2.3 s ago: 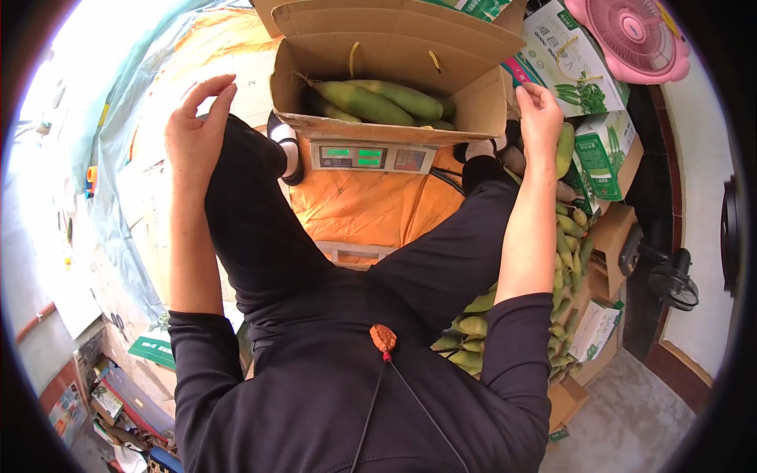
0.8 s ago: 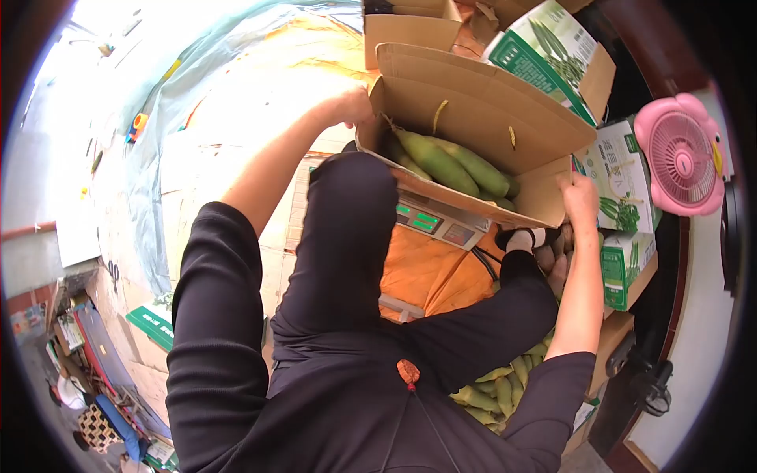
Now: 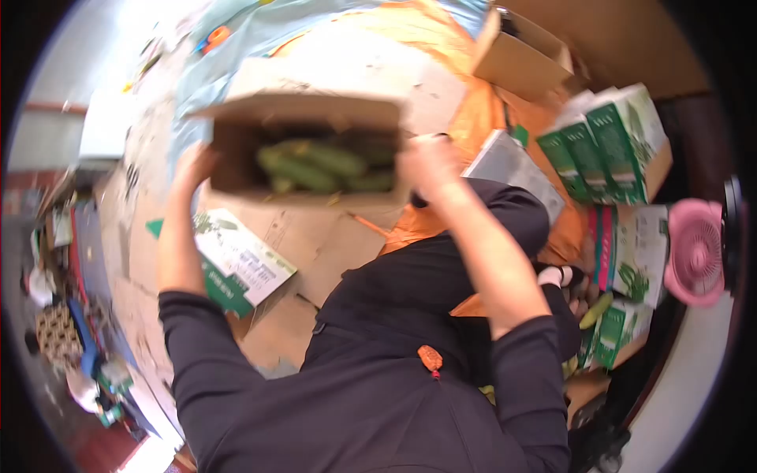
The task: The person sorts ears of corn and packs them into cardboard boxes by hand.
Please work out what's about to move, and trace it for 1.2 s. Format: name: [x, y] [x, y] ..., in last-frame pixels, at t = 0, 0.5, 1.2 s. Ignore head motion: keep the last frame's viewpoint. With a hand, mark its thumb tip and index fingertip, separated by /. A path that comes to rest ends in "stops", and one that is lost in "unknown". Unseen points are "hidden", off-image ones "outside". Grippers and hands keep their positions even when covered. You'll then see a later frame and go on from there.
cardboard produce box packed with green radishes: [305, 148] [257, 235] [257, 240]
left hand: [210, 159]/[209, 163] [184, 204]/[182, 202] [159, 124]/[158, 113]
right hand: [408, 156]/[415, 159] [343, 207]/[350, 204] [623, 311]/[622, 300]

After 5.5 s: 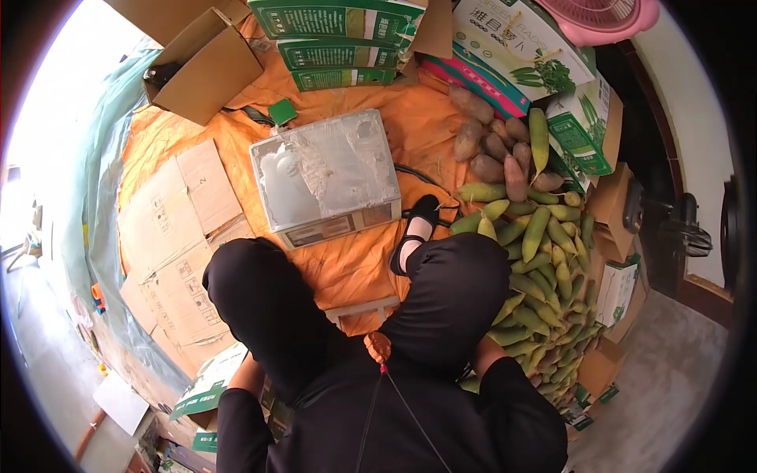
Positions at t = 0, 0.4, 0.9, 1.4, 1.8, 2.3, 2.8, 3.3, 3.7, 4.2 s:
green and white cardboard box with yellow handles: [585, 124] [585, 124] [585, 124] [585, 124] [585, 124] [585, 124] [585, 124] [593, 118] [606, 130] [639, 217]

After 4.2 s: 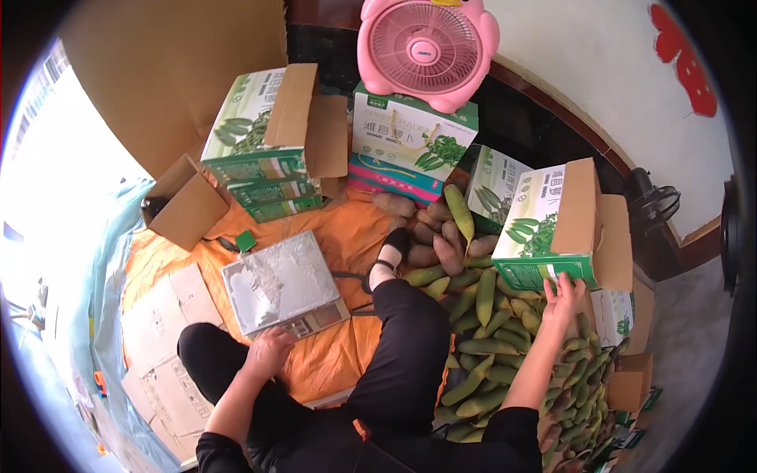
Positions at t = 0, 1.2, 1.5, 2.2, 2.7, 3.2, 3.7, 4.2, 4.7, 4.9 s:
green and white cardboard box with yellow handles: [558, 227] [229, 313] [244, 286] [261, 284] [262, 284] [259, 282] [257, 283] [253, 272] [256, 279] [260, 277]
green radish with a long root: [435, 320] [435, 320] [435, 320] [435, 320] [427, 307] [413, 284] [386, 239] [251, 291] [300, 296] [300, 296]
left hand: [292, 346]/[293, 340] [202, 367]/[205, 358] [230, 339]/[228, 337] [242, 330]/[241, 325] [243, 328]/[242, 325] [243, 327]/[242, 325] [238, 328]/[239, 327] [240, 328]/[240, 327] stops
right hand: [563, 273]/[573, 271] [325, 323]/[316, 307] [350, 272]/[340, 247] [442, 383]/[444, 376] [433, 319]/[440, 306] [434, 320]/[442, 308] [381, 265]/[388, 216] [280, 302]/[265, 279] [261, 299]/[254, 279] [365, 239]/[360, 219]

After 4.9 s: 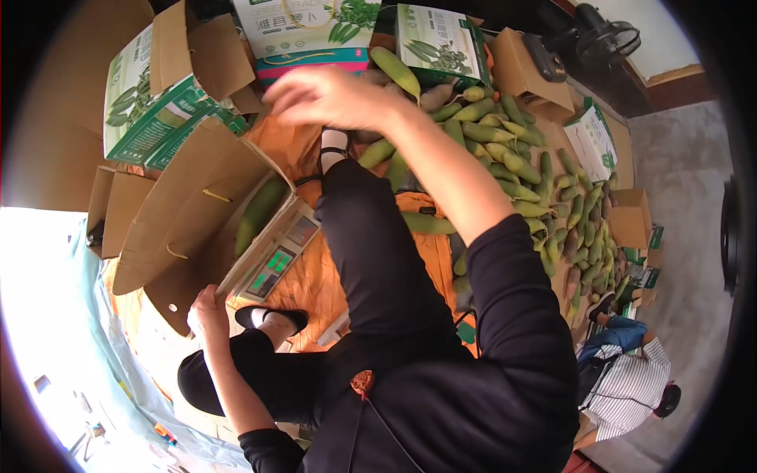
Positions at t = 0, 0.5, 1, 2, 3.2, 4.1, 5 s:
green radish: [397, 169] [397, 169] [394, 160] [167, 258] [248, 204] stops
green radish: [427, 223] [427, 223] [427, 223] [427, 223] [427, 223] hidden [216, 261]
right hand: [284, 119]/[271, 101] [415, 186]/[420, 180] [387, 169]/[396, 168] [206, 238]/[175, 227] [418, 170]/[419, 162] [424, 209]/[427, 190] [217, 265]/[201, 253]

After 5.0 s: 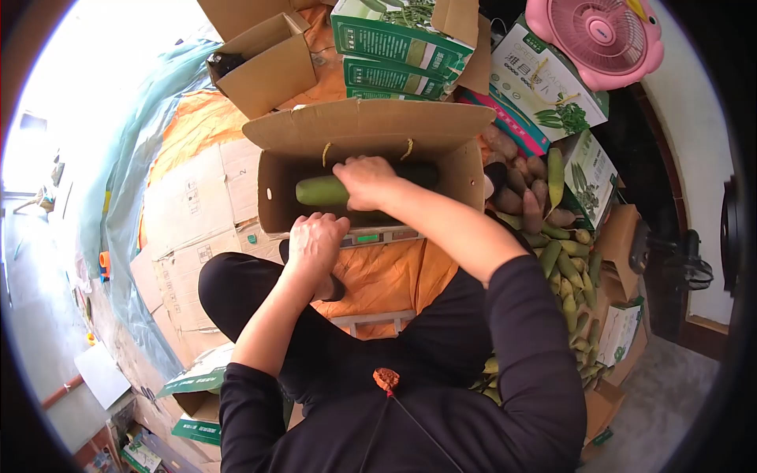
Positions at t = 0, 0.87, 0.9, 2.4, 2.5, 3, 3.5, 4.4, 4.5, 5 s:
green and white cardboard box with yellow handles: [369, 171] [381, 167] [382, 167] [377, 171] [377, 172] [374, 173] [367, 173] [366, 175] [366, 173] [382, 159]
thick green radish: [549, 258] hidden hidden [541, 262] [540, 256] [519, 167] [327, 212] [345, 213] stops
right hand: [353, 201]/[346, 179] [530, 172]/[530, 155] [543, 175]/[544, 160] [536, 265]/[537, 264] [535, 263]/[537, 262] [538, 215]/[541, 166] [352, 222]/[349, 202] [331, 198]/[334, 187] [333, 200]/[335, 187] [302, 208]/[311, 199]

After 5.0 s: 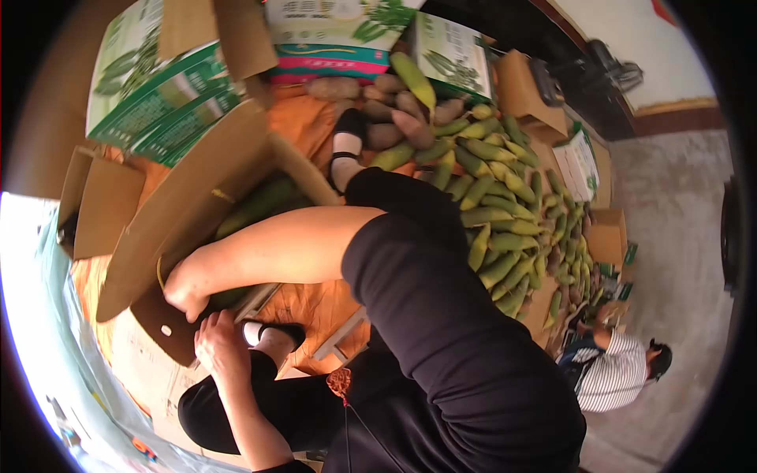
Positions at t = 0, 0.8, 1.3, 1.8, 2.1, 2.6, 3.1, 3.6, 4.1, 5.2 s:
green and white cardboard box with yellow handles: [213, 225] [224, 238] [213, 236] [221, 231] [214, 243] [212, 251] [215, 229] [221, 238] [214, 234] [219, 241]
green radish: hidden [494, 279] [494, 274] [489, 274] [485, 269] [459, 136] [199, 274] [204, 253] stops
green radish: hidden [513, 243] [513, 243] [513, 243] [513, 243] [513, 243] [513, 243] [513, 243] [515, 243] [512, 164]
right hand: [193, 322]/[195, 305] [489, 256]/[492, 255] [497, 270]/[499, 270] [486, 269]/[485, 273] [483, 269]/[486, 270] [484, 190]/[492, 137] [210, 280]/[208, 273] [463, 174]/[464, 159] [509, 243]/[505, 250] [506, 191]/[512, 162]

